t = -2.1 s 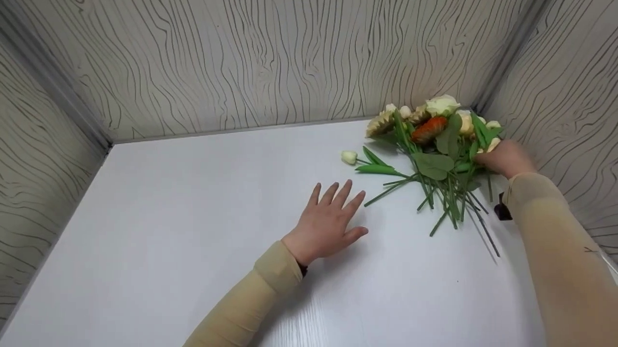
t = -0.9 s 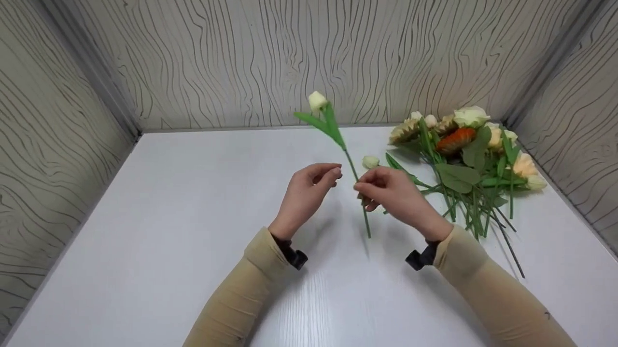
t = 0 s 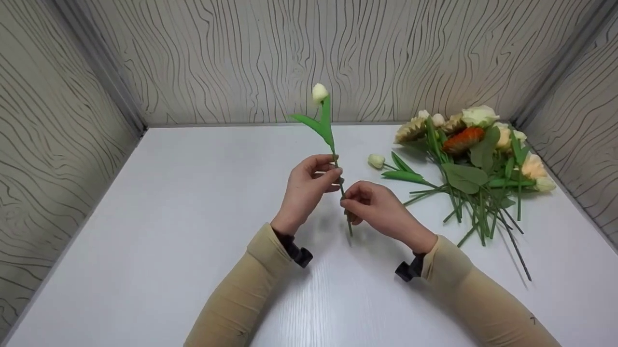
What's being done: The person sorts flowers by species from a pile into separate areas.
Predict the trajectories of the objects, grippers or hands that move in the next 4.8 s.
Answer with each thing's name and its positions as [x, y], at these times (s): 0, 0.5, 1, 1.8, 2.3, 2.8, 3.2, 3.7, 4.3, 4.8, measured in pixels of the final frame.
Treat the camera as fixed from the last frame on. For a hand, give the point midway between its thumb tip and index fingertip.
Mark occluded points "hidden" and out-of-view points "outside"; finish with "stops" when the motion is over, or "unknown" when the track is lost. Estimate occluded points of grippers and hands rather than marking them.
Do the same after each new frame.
white tulip with curved stem: [333, 149] [273, 146] [167, 166] [178, 170] stops
white tulip with straight stem: [520, 169] [520, 169] [520, 169] [520, 169] [520, 169] [520, 169] [523, 170] [529, 158] [374, 146] [340, 157]
left hand: [346, 172] [278, 169] [172, 185] [177, 189] [219, 167] [362, 208] [456, 290] [441, 260] [365, 176] [350, 171]
right hand: [349, 211] [364, 193] [371, 187] [370, 189] [393, 183] unknown

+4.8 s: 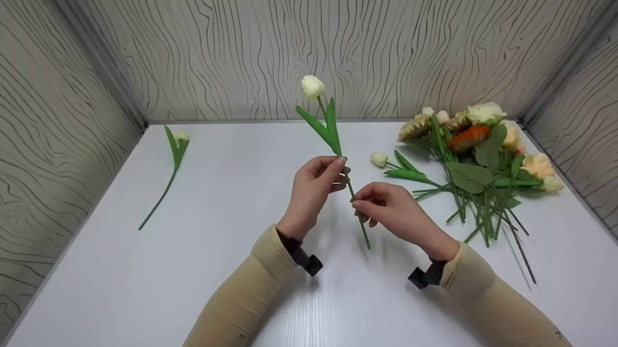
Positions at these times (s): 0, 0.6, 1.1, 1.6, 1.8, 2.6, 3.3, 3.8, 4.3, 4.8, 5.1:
white tulip with straight stem: [340, 157] [274, 152] [175, 170] [179, 174] stops
dark orange sunflower: [481, 176] [481, 176] [481, 176] [481, 176] [481, 176] [481, 176] [482, 178] [469, 154] [376, 143] [371, 147] [362, 148]
left hand: [352, 170] [282, 166] [183, 180] [180, 186] [180, 184] [354, 207] [465, 295] [411, 234] [381, 217] [377, 217] [363, 214]
right hand: [360, 213] [364, 208] [364, 209] [364, 210] [365, 209] [494, 193] [498, 211] [470, 182] [382, 171] [375, 173] [376, 167]

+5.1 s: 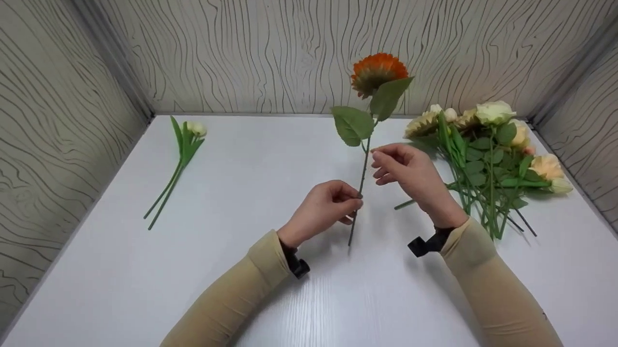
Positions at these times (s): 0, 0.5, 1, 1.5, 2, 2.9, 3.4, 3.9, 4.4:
dark orange sunflower: [368, 143] [258, 150] [259, 159] stops
white rose: [492, 155] [492, 155] [492, 155] [492, 155] [492, 155] [496, 154] [481, 127] [396, 133] [390, 141]
left hand: [366, 210] [264, 194] [258, 201] [280, 181] [401, 233] [448, 263] [409, 215] [394, 206] [387, 211]
right hand: [382, 163] [378, 164] [376, 168] [384, 166] [479, 165] [496, 177] [479, 150] [400, 161] [396, 156]

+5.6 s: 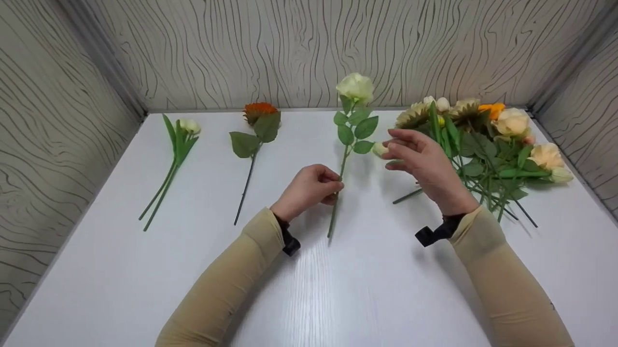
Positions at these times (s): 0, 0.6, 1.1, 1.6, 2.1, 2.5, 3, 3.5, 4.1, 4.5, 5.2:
cream sunflower: [477, 143] [477, 143] [477, 143] [477, 143] [477, 143] [479, 142] [483, 116] [380, 131] [372, 139] [370, 139] [367, 141]
left hand: [350, 193] [343, 192] [353, 185] [422, 227] [450, 252] [449, 250] [419, 214] [382, 202] [374, 207] [372, 201] [366, 200]
right hand: [394, 149] [389, 154] [407, 156] [494, 157] [498, 168] [503, 166] [484, 140] [384, 152] [376, 158] [374, 158] [371, 158]

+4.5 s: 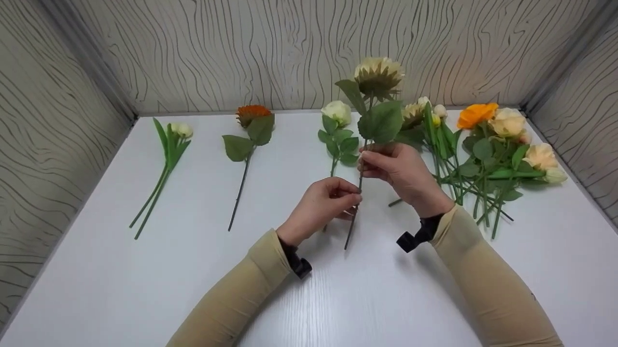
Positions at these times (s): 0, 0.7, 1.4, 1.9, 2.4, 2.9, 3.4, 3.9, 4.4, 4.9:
cream sunflower: [365, 144] [362, 146] [254, 151] stops
ivory tulip: [455, 158] [455, 158] [455, 158] [455, 158] [455, 158] [455, 158] [456, 158] [430, 149] [399, 139] [376, 144]
left hand: [368, 205] [362, 204] [251, 188] [253, 190] [263, 177] [383, 211] [439, 255] [424, 235] [385, 200] [377, 206]
right hand: [369, 161] [366, 161] [364, 162] [364, 164] [395, 160] [463, 163] [467, 165] unknown

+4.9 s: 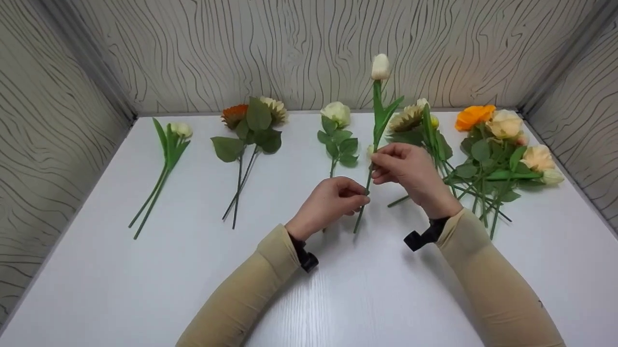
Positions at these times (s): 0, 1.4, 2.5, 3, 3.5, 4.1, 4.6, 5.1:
ivory tulip: [376, 145] [289, 144] [161, 170] stops
pink-tinged tulip: [511, 171] [511, 171] [511, 171] [511, 171] [511, 172] [514, 171] [427, 143] [359, 141]
left hand: [376, 206] [288, 178] [170, 181] [317, 186] [431, 271] [435, 267] [399, 214] [372, 196]
right hand: [379, 166] [373, 161] [375, 164] [428, 157] [520, 188] [518, 181] [432, 157] [369, 155]

